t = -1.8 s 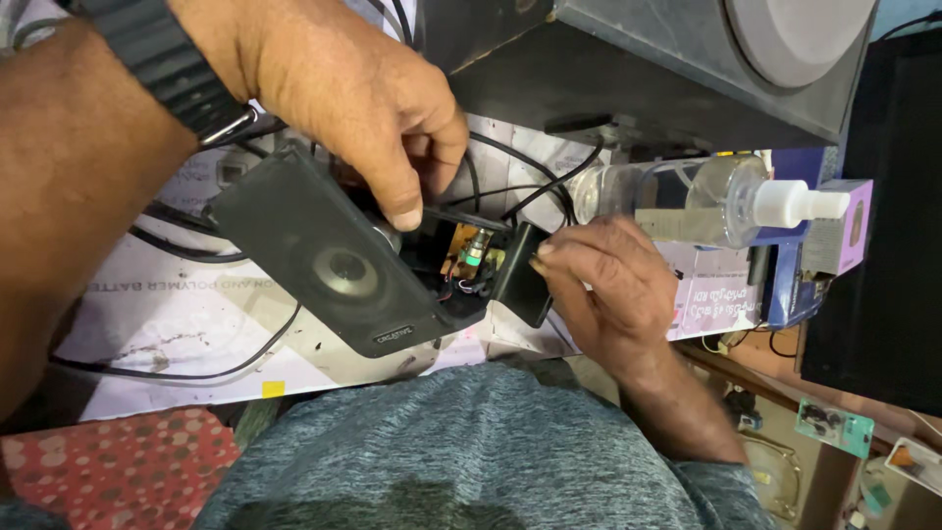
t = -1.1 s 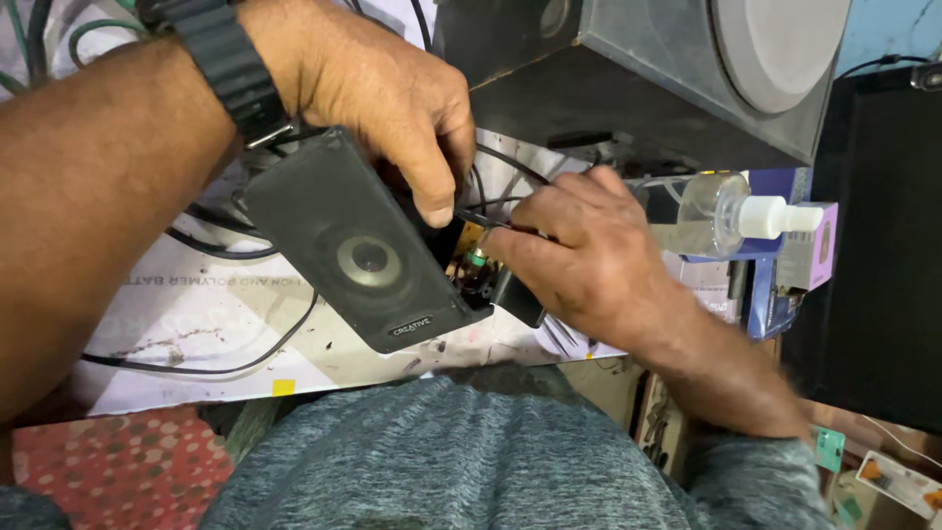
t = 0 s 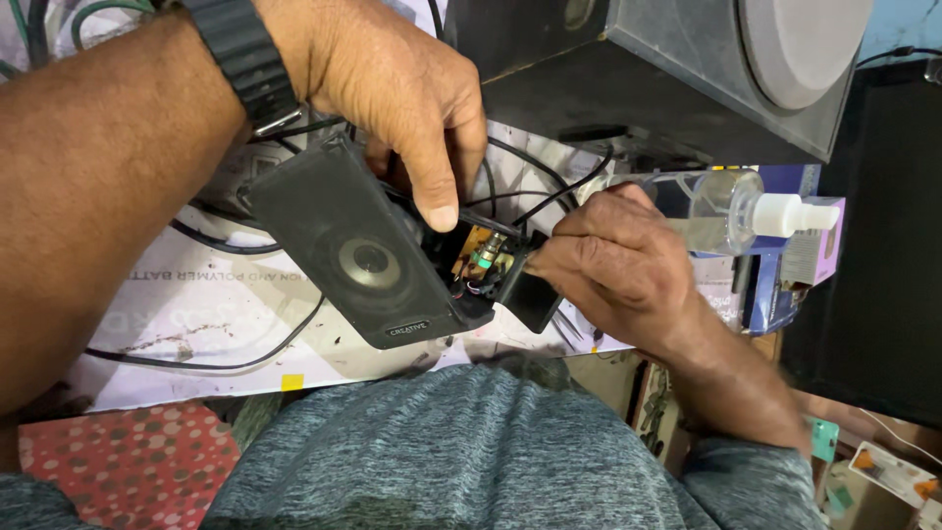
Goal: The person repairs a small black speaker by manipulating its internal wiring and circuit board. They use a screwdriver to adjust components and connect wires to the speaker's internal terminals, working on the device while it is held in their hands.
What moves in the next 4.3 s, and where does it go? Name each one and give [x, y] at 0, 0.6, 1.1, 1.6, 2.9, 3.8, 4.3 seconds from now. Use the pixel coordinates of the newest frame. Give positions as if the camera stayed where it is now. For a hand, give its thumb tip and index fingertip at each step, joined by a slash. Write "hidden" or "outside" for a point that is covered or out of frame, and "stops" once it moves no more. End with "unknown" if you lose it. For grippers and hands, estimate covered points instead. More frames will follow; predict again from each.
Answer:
black speaker front panel: [358, 247] [357, 231] [368, 213] [399, 211] [387, 226] [390, 240] [390, 250]
black speaker housing with circuit board: [464, 253] [455, 245] [467, 239] [491, 242] [471, 243] [485, 243] [484, 245]
left hand: [438, 230]/[453, 208] [437, 235]/[427, 207] [451, 221]/[433, 211] [459, 190]/[443, 193] [453, 214]/[454, 200] [462, 233]/[468, 209] [474, 231]/[478, 202]
right hand: [533, 267]/[544, 253] [513, 262]/[487, 235] [501, 235]/[480, 224] [494, 221]/[495, 209] [499, 230]/[494, 215] [533, 252]/[540, 240] [529, 252]/[537, 236]

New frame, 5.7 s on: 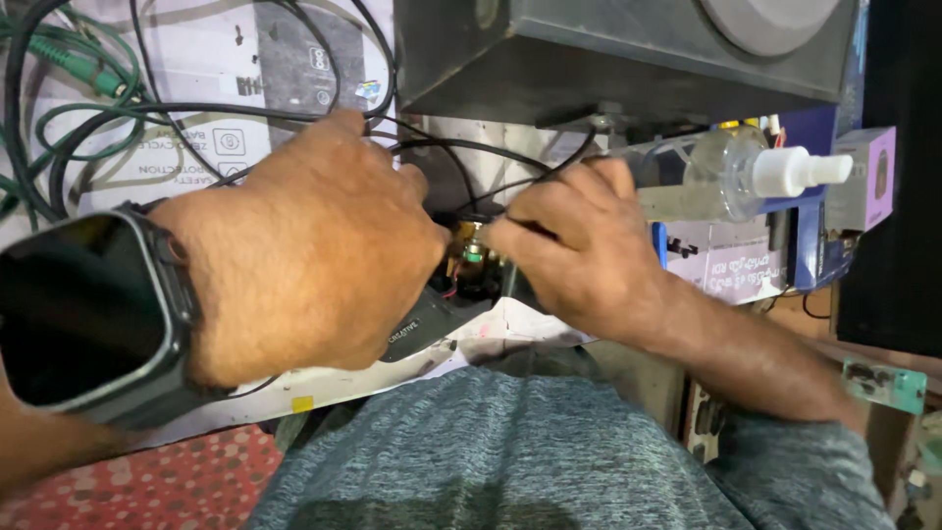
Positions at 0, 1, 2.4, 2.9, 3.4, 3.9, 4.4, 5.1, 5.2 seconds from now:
black speaker front panel: [412, 324] [435, 318] [432, 336] [420, 336] [425, 335] [424, 346] [431, 346] [424, 344] [422, 344]
small green screwdriver: hidden hidden [577, 278] [594, 261] [611, 243] stops
metal tweezers: [573, 319] [573, 319] [573, 319] [573, 319] [572, 318] [571, 318] [494, 276] [500, 273] [502, 272]
left hand: [369, 298]/[362, 270] [369, 316]/[355, 281] [358, 328]/[331, 293] [352, 344]/[362, 285] [336, 330]/[340, 283] [335, 340]/[345, 299] [340, 350]/[341, 315] [345, 334]/[350, 304] [339, 336]/[344, 308]
right hand: [514, 246]/[489, 231] [508, 265]/[478, 238] [586, 271]/[583, 255] [576, 325]/[581, 296] [581, 316]/[580, 299] [637, 373]/[634, 341] [512, 318]/[517, 272] [528, 323]/[532, 304] [534, 320]/[537, 300]

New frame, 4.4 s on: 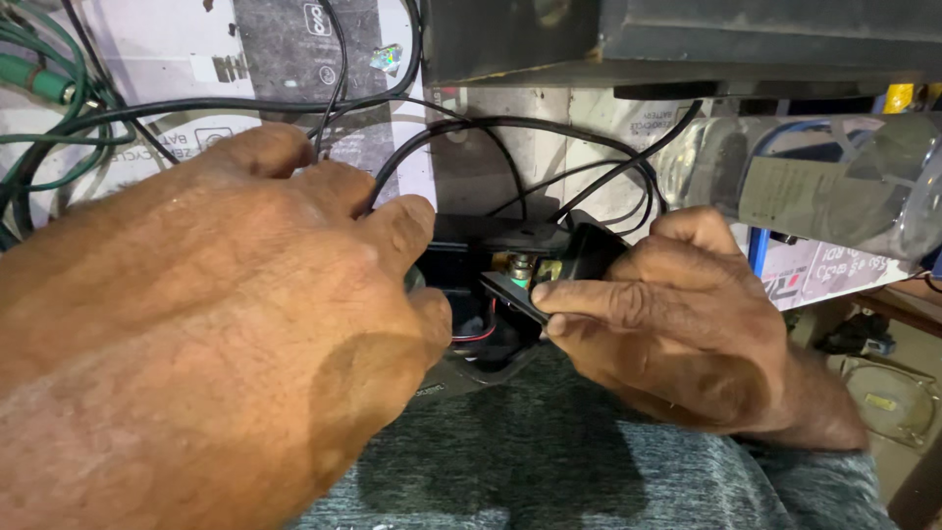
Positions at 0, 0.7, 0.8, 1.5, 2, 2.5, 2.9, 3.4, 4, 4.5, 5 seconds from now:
black speaker front panel: [449, 380] [441, 378] [438, 377] [460, 381] [467, 383] [420, 376] [405, 377] [402, 392] [387, 355] [408, 257] [450, 240]
black speaker housing with circuit board: [474, 277] [476, 273] [473, 273] [474, 268] [484, 270] [484, 290] [471, 288] [502, 336] [523, 333] [456, 350] [458, 335]
left hand: [340, 391]/[345, 339] [345, 373]/[355, 327] [339, 376]/[348, 331] [352, 399]/[348, 344] [367, 404]/[368, 339] [308, 381]/[437, 202] [333, 358]/[446, 238] [336, 363]/[430, 240] [367, 367]/[395, 236] [382, 348]/[427, 178] [440, 326]/[441, 193]
right hand: [548, 351]/[557, 299] [567, 358]/[574, 338] [576, 355]/[580, 335] [524, 342]/[546, 337] [562, 366]/[567, 343] [819, 407]/[794, 375] [552, 341]/[589, 252] [587, 434]/[665, 306] [586, 396]/[643, 230] [623, 276]/[586, 242] [570, 241]/[562, 291]

